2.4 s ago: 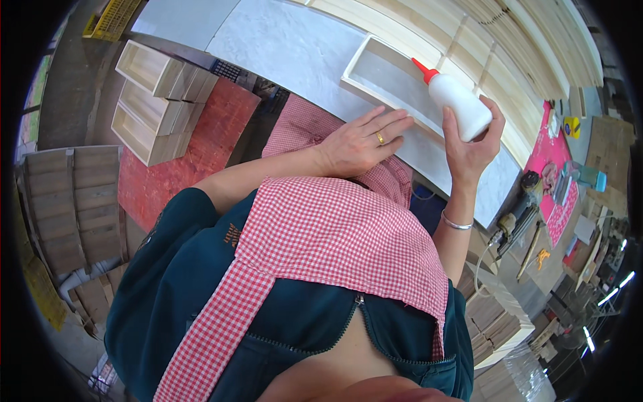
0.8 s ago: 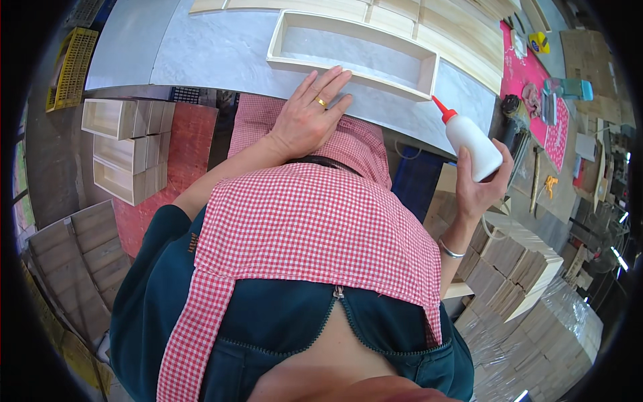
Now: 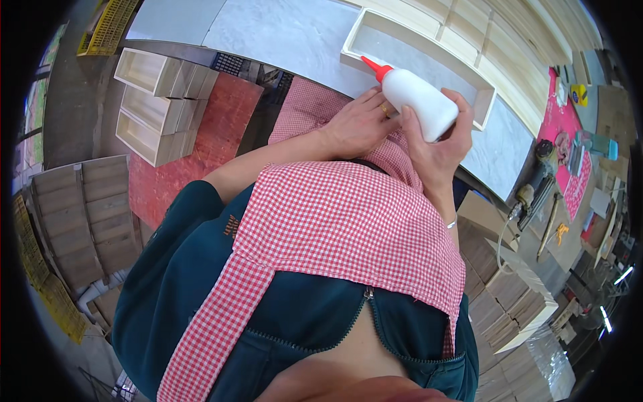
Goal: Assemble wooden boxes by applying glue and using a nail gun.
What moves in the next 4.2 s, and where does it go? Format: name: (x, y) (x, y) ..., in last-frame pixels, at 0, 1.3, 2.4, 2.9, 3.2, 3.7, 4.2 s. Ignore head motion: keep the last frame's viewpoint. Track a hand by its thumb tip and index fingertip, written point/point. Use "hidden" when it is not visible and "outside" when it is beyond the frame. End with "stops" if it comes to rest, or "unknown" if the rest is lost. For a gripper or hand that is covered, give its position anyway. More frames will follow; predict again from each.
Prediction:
white glue bottle with red nozzle: (417, 103) (519, 174) (555, 112) stops
thin wooden base panel: hidden hidden (557, 254) (553, 275) (550, 275) (554, 134) (443, 84)
left hand: (390, 132)/(400, 117) (429, 119)/(444, 109) (444, 118)/(461, 103) (433, 140)/(459, 126) (422, 136)/(448, 124) (501, 114)/(490, 89) (383, 59)/(392, 50)
right hand: (407, 112)/(443, 89) (522, 180)/(540, 184) (607, 232)/(603, 242) (568, 291)/(562, 302) (565, 292)/(555, 303) (569, 225)/(598, 197) (496, 155)/(515, 108)

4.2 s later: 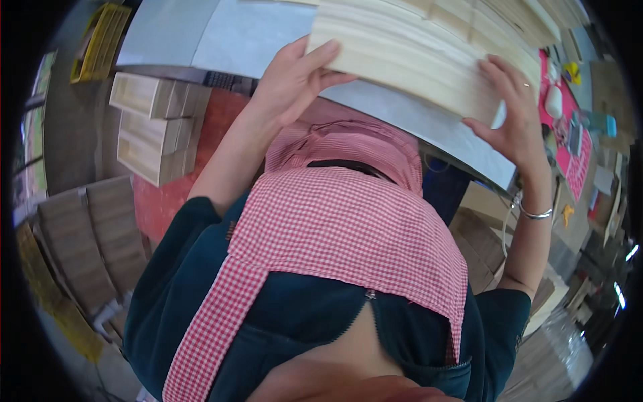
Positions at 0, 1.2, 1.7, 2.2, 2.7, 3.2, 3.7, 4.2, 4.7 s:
thin wooden base panel: (407, 60) (377, 64) (383, 61) (394, 59) (417, 58) (392, 62) (424, 40) (413, 46) (410, 56)
left hand: (336, 45)/(346, 37) (302, 73)/(297, 64) (307, 72)/(302, 62) (309, 71)/(305, 63) (346, 73)/(338, 62) (444, 112)/(449, 84) (468, 83)/(471, 63) (460, 86)/(462, 68) (452, 94)/(457, 75)
right hand: (474, 118)/(481, 64) (436, 96)/(432, 56) (452, 87)/(459, 62) (464, 108)/(465, 105) (484, 105)/(484, 98) (475, 74)/(479, 67) (484, 55)/(486, 54) (477, 60)/(478, 56) (472, 110)/(475, 100)

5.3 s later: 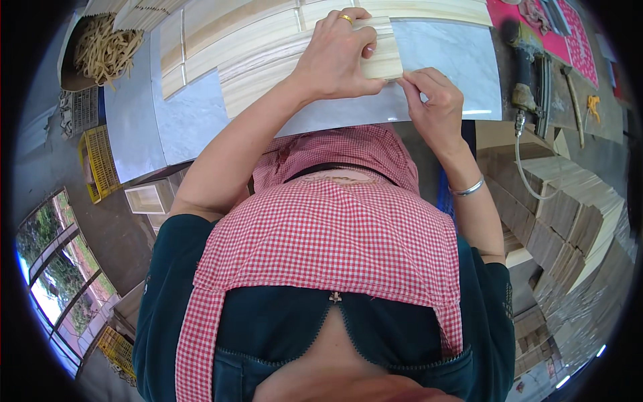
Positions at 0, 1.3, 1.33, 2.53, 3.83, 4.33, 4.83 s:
thin wooden base panel: (309, 64) (291, 80) (291, 80) (294, 81) (307, 87) (308, 72) (343, 65)
gold pneumatic nail gun: (525, 63) (500, 90) (497, 91) (466, 99) (480, 76) (499, 95) (458, 109)
left hand: (373, 79)/(361, 57) (357, 94)/(349, 62) (356, 94)/(348, 63) (361, 93)/(356, 64) (372, 100)/(370, 68) (266, 97)/(258, 45) (309, 97)/(308, 51)
right hand: (405, 82)/(404, 79) (456, 104)/(476, 104) (450, 108)/(468, 106) (411, 120)/(423, 117) (428, 86)/(434, 93) (451, 105)/(456, 108) (407, 132)/(417, 125)

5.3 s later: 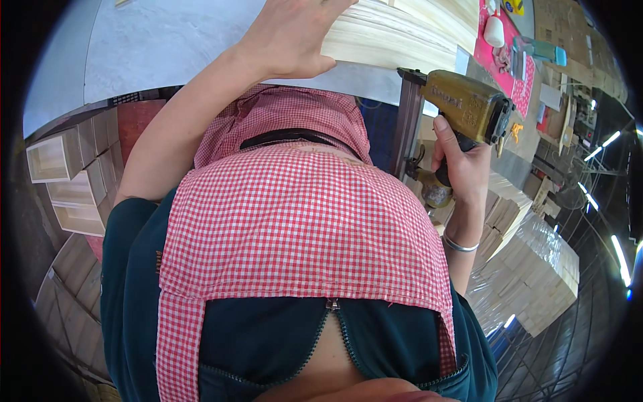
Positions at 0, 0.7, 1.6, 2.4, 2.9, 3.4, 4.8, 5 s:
rectangular wooden box frame: hidden (306, 30) (321, 38) (331, 39) (340, 42) (338, 46) (354, 55) (304, 128)
thin wooden base panel: (377, 35) (370, 29) (378, 38) (386, 48) (383, 65) (389, 70) (371, 49) (275, 97)
gold pneumatic nail gun: (458, 114) (427, 104) (416, 105) (435, 82) (459, 70) (467, 59) (503, 74) (528, 134)
left hand: (335, 53)/(357, 1) (307, 59)/outside (323, 61)/outside (329, 49)/outside (346, 68)/outside (353, 83)/(358, 23) (346, 85)/(365, 39) (266, 160)/(240, 83)
right hand: (436, 120)/(440, 119) (402, 120)/(412, 116) (386, 122)/(399, 115) (405, 101)/(416, 97) (442, 80)/(447, 83) (452, 76)/(458, 78) (498, 84)/(497, 93) (513, 149)/(517, 146)

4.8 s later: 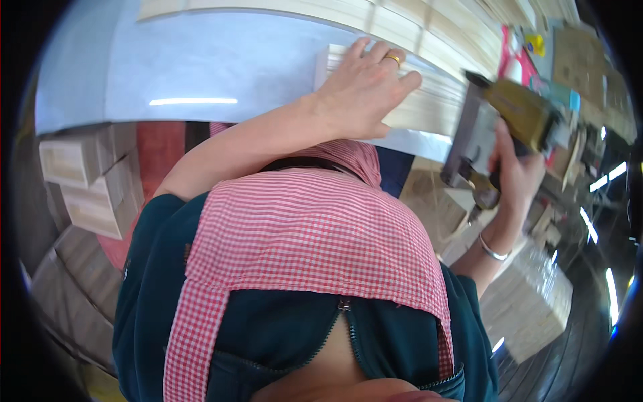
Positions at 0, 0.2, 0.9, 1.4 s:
rectangular wooden box frame: (394, 95) (354, 141) (121, 254) (105, 205)
thin wooden base panel: (407, 92) (339, 114) (118, 254) (103, 204)
gold pneumatic nail gun: (509, 123) (532, 180) (509, 185) (509, 185)
left hand: (383, 119)/(404, 84) (320, 160)/(312, 98) (138, 273)/(121, 256) (107, 221)/(102, 214)
right hand: (503, 129)/(502, 137) (516, 192)/(521, 190) (502, 205)/(508, 210) (505, 204)/(512, 210)

